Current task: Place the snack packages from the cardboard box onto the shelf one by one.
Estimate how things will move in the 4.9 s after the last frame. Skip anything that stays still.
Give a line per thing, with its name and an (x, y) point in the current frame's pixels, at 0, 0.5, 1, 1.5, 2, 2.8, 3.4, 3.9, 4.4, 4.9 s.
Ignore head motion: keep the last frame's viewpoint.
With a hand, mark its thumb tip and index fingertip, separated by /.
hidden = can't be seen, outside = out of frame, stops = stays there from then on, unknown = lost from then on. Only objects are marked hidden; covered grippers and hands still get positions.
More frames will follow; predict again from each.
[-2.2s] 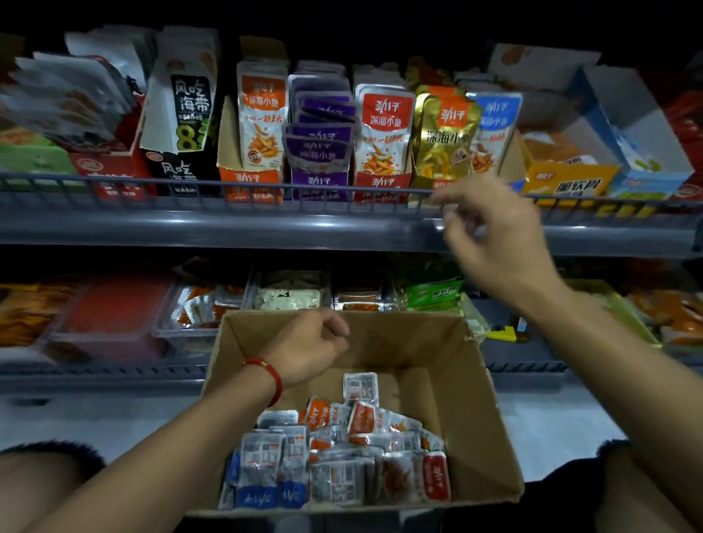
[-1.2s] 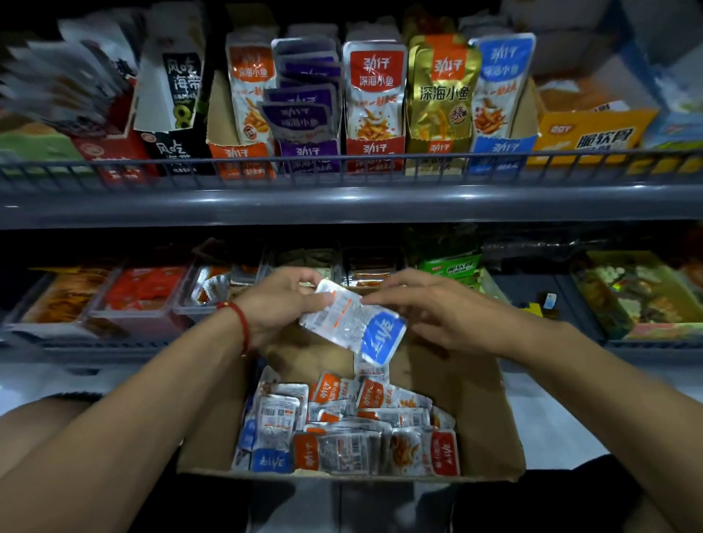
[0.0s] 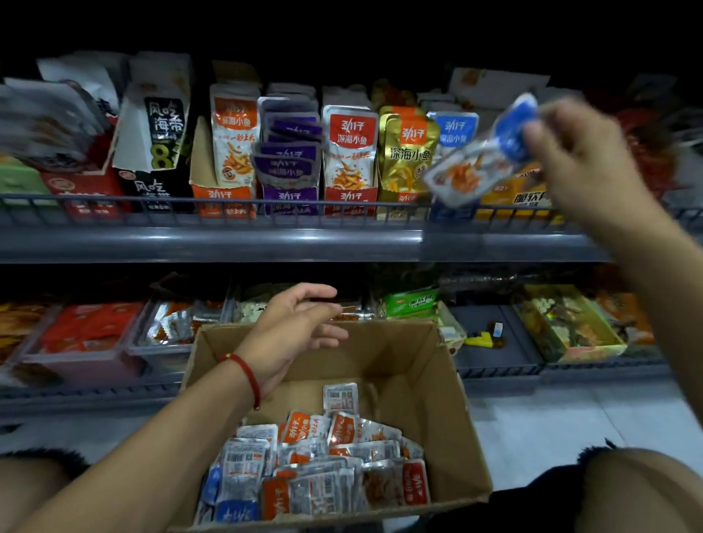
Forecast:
blue and silver fish snack packet: (483, 154) (459, 155) (457, 157) (453, 151) (453, 151) (453, 151) (453, 151) (453, 151) hidden hidden
blue and silver fish snack packet: (241, 479) (241, 479) (241, 479) (241, 479) (239, 481) (357, 308) (447, 223) (467, 148) (457, 157) (457, 153)
left hand: (337, 307)/(338, 293) (327, 308)/(325, 292) (323, 310)/(324, 295) (309, 373)/(320, 371) (246, 446)/(252, 438) (311, 294)/(324, 310) (332, 300)/(336, 290) (329, 301)/(329, 287) (327, 304)/(326, 288) (324, 330)/(328, 319)
right hand: (527, 124)/(518, 133) (473, 126)/(468, 120) (465, 137)/(464, 106) (419, 236)/(417, 215) (365, 338)/(353, 325) (381, 308)/(371, 300) (483, 219)/(479, 215) (491, 120)/(486, 114) (468, 138)/(465, 107) (477, 139)/(475, 119)

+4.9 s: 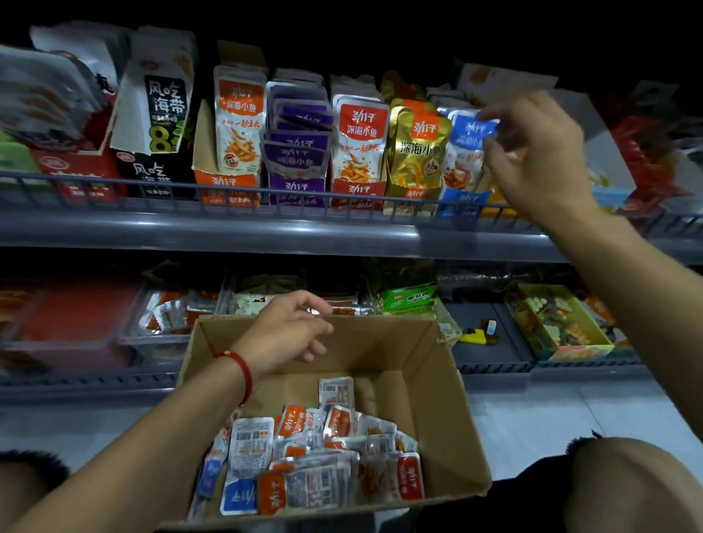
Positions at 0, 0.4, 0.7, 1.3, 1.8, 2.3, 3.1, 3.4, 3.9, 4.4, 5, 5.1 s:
blue and silver fish snack packet: (247, 463) (247, 463) (252, 469) (376, 317) (388, 304) (396, 301) (480, 148) (468, 158) stops
left hand: (327, 325)/(330, 314) (279, 424)/(289, 409) (254, 424)/(271, 414) (334, 318)/(348, 307) (345, 308)/(349, 298) (359, 326)/(360, 310) (329, 303)/(332, 283) (321, 298)/(323, 277) (319, 297)/(319, 280) (321, 304)/(318, 287) stops
right hand: (491, 137)/(489, 117) (393, 327)/(368, 311) (378, 342)/(352, 333) (397, 319)/(387, 317) (421, 288)/(414, 286) (429, 285)/(422, 282) (500, 115)/(500, 106) (477, 133)/(476, 106) (478, 133)/(479, 104) (491, 125)/(487, 109) (481, 112)/(477, 106) (484, 112)/(477, 105)

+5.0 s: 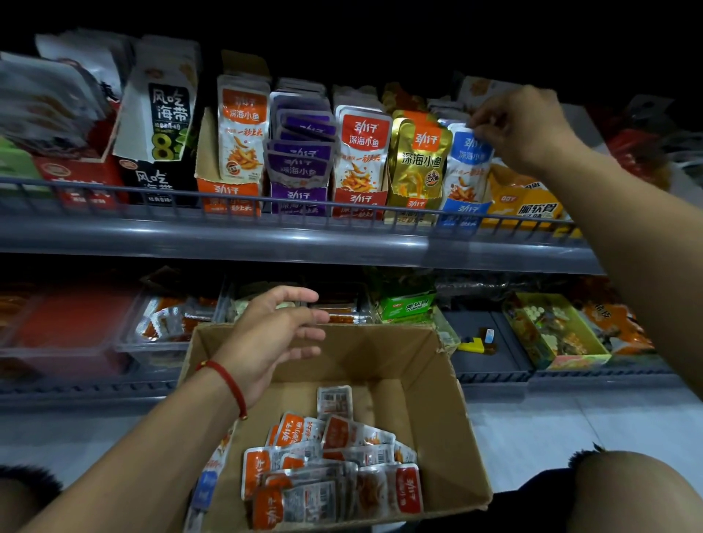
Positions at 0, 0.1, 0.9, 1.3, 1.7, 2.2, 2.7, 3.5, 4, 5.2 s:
blue and silver fish snack packet: (211, 475) (211, 475) (211, 475) (206, 490) (316, 367) (370, 312) (518, 141) (469, 172) stops
blue and silver fish snack packet: hidden hidden hidden hidden (202, 493) (202, 493) (202, 493) (202, 493) (202, 493) (269, 408)
left hand: (319, 311)/(318, 295) (319, 311)/(318, 296) (286, 365)/(298, 362) (240, 423)/(244, 409) (294, 363)/(299, 353) (336, 313)/(347, 312) (333, 311)/(346, 300) (315, 299)/(320, 285) (298, 310)/(303, 302) (261, 344)/(264, 344)
right hand: (482, 125)/(477, 119) (484, 124)/(477, 118) (393, 319)/(377, 313) (360, 384)/(346, 381) (367, 382)/(359, 365) (408, 316)/(399, 323) (582, 127)/(568, 134) (499, 152)/(489, 128) (411, 262)/(394, 253) (290, 393)/(287, 393)

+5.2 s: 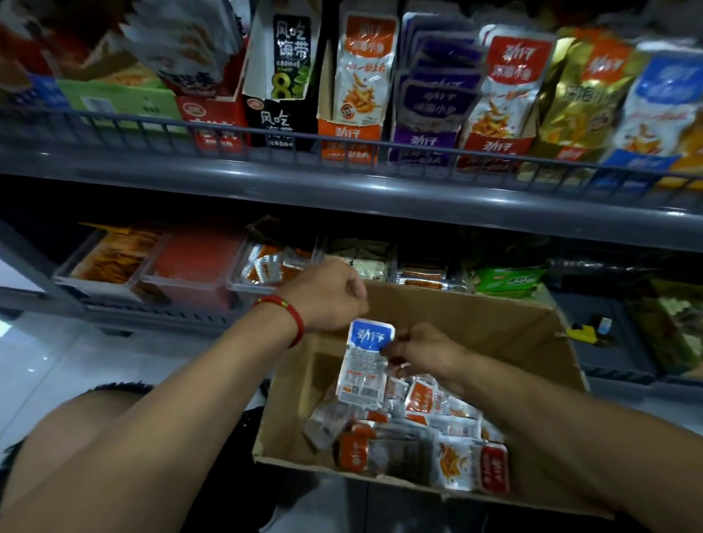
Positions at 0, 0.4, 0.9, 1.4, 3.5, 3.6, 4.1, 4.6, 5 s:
blue and silver fish snack packet: (365, 363) (476, 327) (504, 290) (565, 247) (697, 105) stops
blue and silver fish snack packet: (328, 421) (328, 421) (328, 421) (328, 421) (350, 377) (375, 372) (488, 305) (522, 271) (665, 214)
left hand: (367, 300)/(368, 300) (477, 377)/(474, 313) (469, 302)/(470, 297) (479, 273)/(484, 265) (373, 357)/(365, 353) (386, 350)/(394, 344) (467, 327)/(464, 307) (489, 279)/(491, 274) (487, 287)/(486, 272)
right hand: (382, 352)/(379, 351) (478, 316)/(473, 318) (541, 276)/(529, 281) (616, 233)/(605, 238) (470, 321)/(454, 314) (464, 326)/(452, 313) (524, 279)/(524, 290) (570, 250)/(556, 261) outside

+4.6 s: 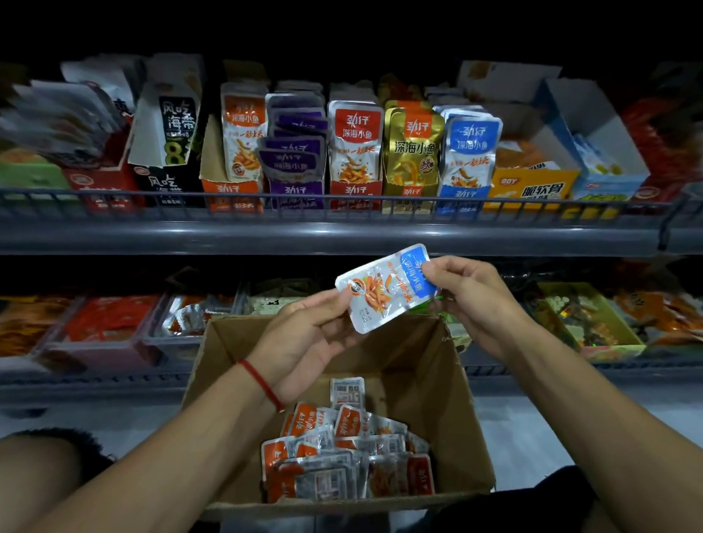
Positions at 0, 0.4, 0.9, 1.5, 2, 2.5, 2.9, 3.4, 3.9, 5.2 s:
blue and silver fish snack packet: (387, 288) (473, 231) (486, 144) (475, 156) stops
orange and silver fish snack packet: (369, 424) (369, 424) (369, 424) (369, 424) (372, 424) (379, 399) (360, 342) (358, 276) (302, 198) (247, 140)
left hand: (351, 298)/(363, 294) (355, 305)/(358, 293) (348, 310)/(354, 295) (337, 342)/(343, 330) (340, 432)/(347, 413) (361, 385)/(365, 383) (351, 289)/(357, 307) (347, 312)/(347, 298) (246, 219)/(257, 215) (189, 216)/(190, 205)
right hand: (423, 266)/(417, 276) (520, 203)/(512, 208) (519, 96)/(521, 97) (477, 195)/(462, 184) (401, 305)/(388, 298) (399, 329)/(388, 326) (373, 341)/(380, 339) (371, 279)/(369, 274) (337, 175)/(335, 166) (237, 74)/(237, 55)

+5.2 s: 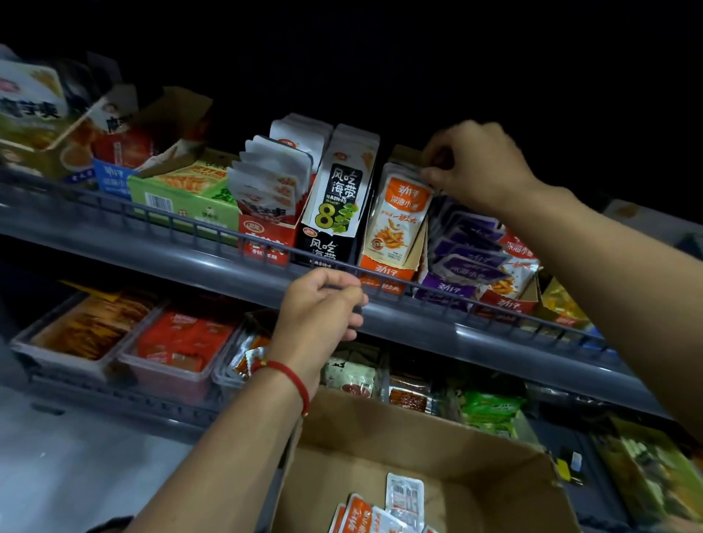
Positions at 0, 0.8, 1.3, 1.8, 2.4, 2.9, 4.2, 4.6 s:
orange and silver fish snack packet: hidden hidden outside (451, 487) (482, 365) (432, 192) (399, 221) (399, 221)
right hand: (425, 168)/(428, 151) (468, 528)/(449, 510) (473, 522)/(457, 507) (470, 455)/(454, 433) (540, 383)/(522, 372) (476, 162)/(478, 163) (446, 233)/(429, 229) (465, 505)/(454, 495)

